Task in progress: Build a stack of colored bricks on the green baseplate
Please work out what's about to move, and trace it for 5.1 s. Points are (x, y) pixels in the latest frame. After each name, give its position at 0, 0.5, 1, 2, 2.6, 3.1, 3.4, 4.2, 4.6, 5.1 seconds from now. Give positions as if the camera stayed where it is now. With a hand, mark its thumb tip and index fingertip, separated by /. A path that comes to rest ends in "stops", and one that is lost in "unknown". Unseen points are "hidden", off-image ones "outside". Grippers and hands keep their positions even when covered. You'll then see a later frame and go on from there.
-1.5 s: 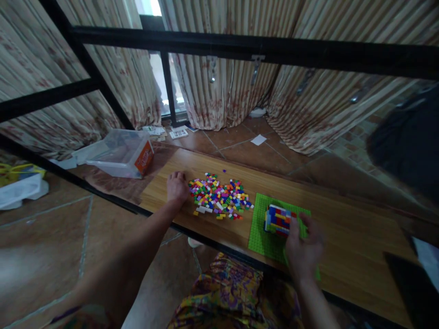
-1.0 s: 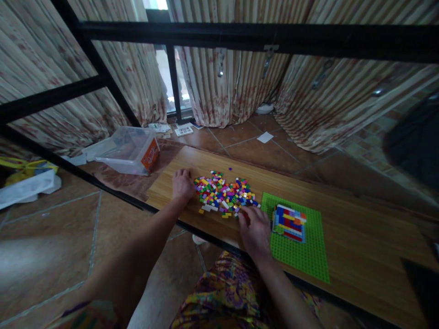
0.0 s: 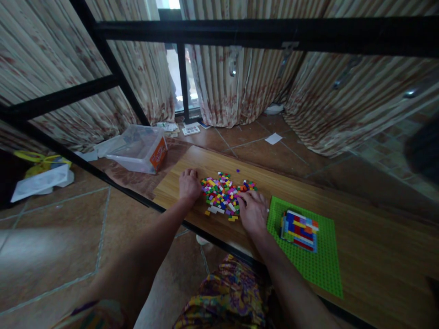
light pink brick: hidden hidden (248, 201) (233, 191) (247, 201) (260, 207) (260, 207) hidden hidden hidden
right hand: (240, 198)/(237, 196) (237, 200)/(234, 196) (248, 204)/(243, 201) (231, 195)/(229, 187) (242, 200)/(244, 198) (258, 209)/(255, 208) (259, 209)/(256, 206) (245, 207)/(240, 204) (215, 213)/(212, 211) (223, 213)/(219, 215)

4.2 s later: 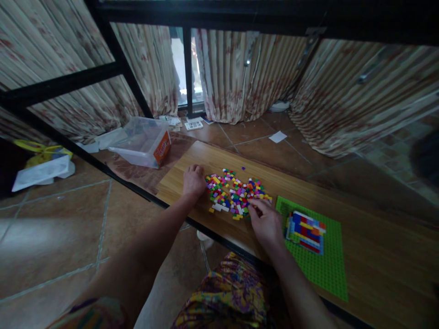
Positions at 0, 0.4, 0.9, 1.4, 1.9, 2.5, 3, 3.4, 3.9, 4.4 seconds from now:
long white brick: (222, 207) hidden hidden hidden (235, 207) (256, 232) (250, 225) (250, 224) (251, 224) (248, 227)
right hand: (251, 205)/(245, 202) (220, 211)/(216, 209) (227, 210)/(223, 212) (227, 207)/(226, 208) (240, 210)/(238, 210) (257, 235)/(256, 230) (250, 227)/(249, 230) (254, 225)/(249, 223) (252, 225)/(247, 225) (250, 229)/(248, 226)

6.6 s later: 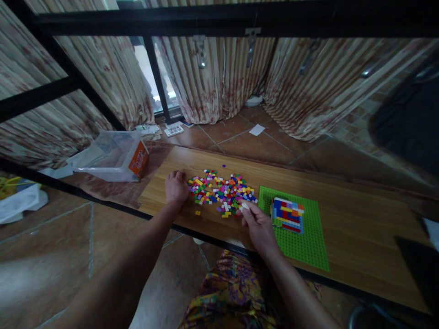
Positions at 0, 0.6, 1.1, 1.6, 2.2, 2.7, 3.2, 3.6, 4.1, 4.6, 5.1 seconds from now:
long white brick: (245, 207) (243, 201) (259, 219) (272, 221) (305, 218) (301, 216) (298, 213) (297, 212) (296, 213) (296, 214) (301, 211)
right hand: (244, 208)/(238, 202) (243, 202)/(239, 195) (263, 217)/(256, 210) (274, 223)/(271, 215) (307, 217)/(309, 215) (302, 216)/(302, 215) (297, 214)/(297, 214) (295, 214)/(294, 212) (295, 214)/(294, 212) (297, 217)/(295, 218) (302, 215)/(299, 215)

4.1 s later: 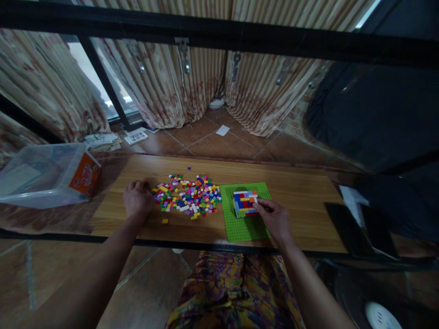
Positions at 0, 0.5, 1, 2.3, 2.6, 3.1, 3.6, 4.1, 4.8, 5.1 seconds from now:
right hand: (255, 203)/(255, 201) (256, 205)/(256, 206) (259, 202)/(258, 203) (248, 200)/(248, 199) (256, 195)/(258, 189) (242, 196)/(247, 189) (239, 200)/(242, 188) (234, 198)/(238, 189) (208, 201)/(206, 199) (206, 203)/(205, 204)

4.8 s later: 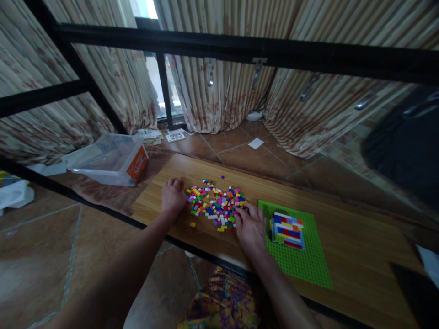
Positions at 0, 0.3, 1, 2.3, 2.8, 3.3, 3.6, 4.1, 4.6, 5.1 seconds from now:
small magenta brick: hidden (237, 217) (303, 238) (300, 231) hidden hidden hidden hidden hidden hidden
small magenta brick: hidden hidden hidden hidden hidden hidden hidden (222, 210) (294, 230) (301, 230)
right hand: (237, 214)/(235, 211) (236, 216)/(234, 217) (304, 239)/(302, 238) (303, 233)/(298, 231) (276, 230)/(271, 226) (229, 207)/(227, 200) (223, 202)/(219, 193) (223, 207)/(221, 208) (299, 235)/(295, 229) (306, 233)/(302, 231)

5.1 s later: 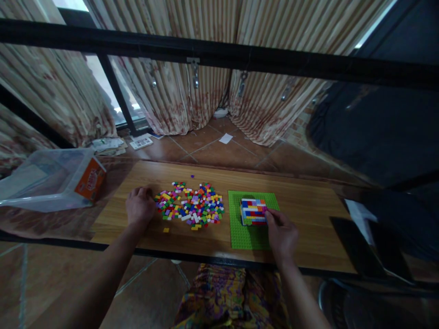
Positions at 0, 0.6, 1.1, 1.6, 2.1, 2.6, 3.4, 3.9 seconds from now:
pile of loose colored bricks: (190, 205) (190, 205) (190, 205) (190, 205) (198, 208) stops
left hand: (148, 195)/(151, 190) (148, 196)/(152, 191) (148, 196)/(152, 191) (149, 196)/(153, 191) (166, 196)/(164, 185) (188, 192)/(190, 186) (197, 182)/(199, 189) (174, 198)/(175, 191)
right hand: (268, 212)/(267, 211) (268, 207)/(269, 209) (266, 206)/(266, 210) (256, 196)/(254, 196) (192, 185)/(189, 181) (190, 192)/(184, 195) (204, 190)/(199, 193) (226, 209)/(222, 204)

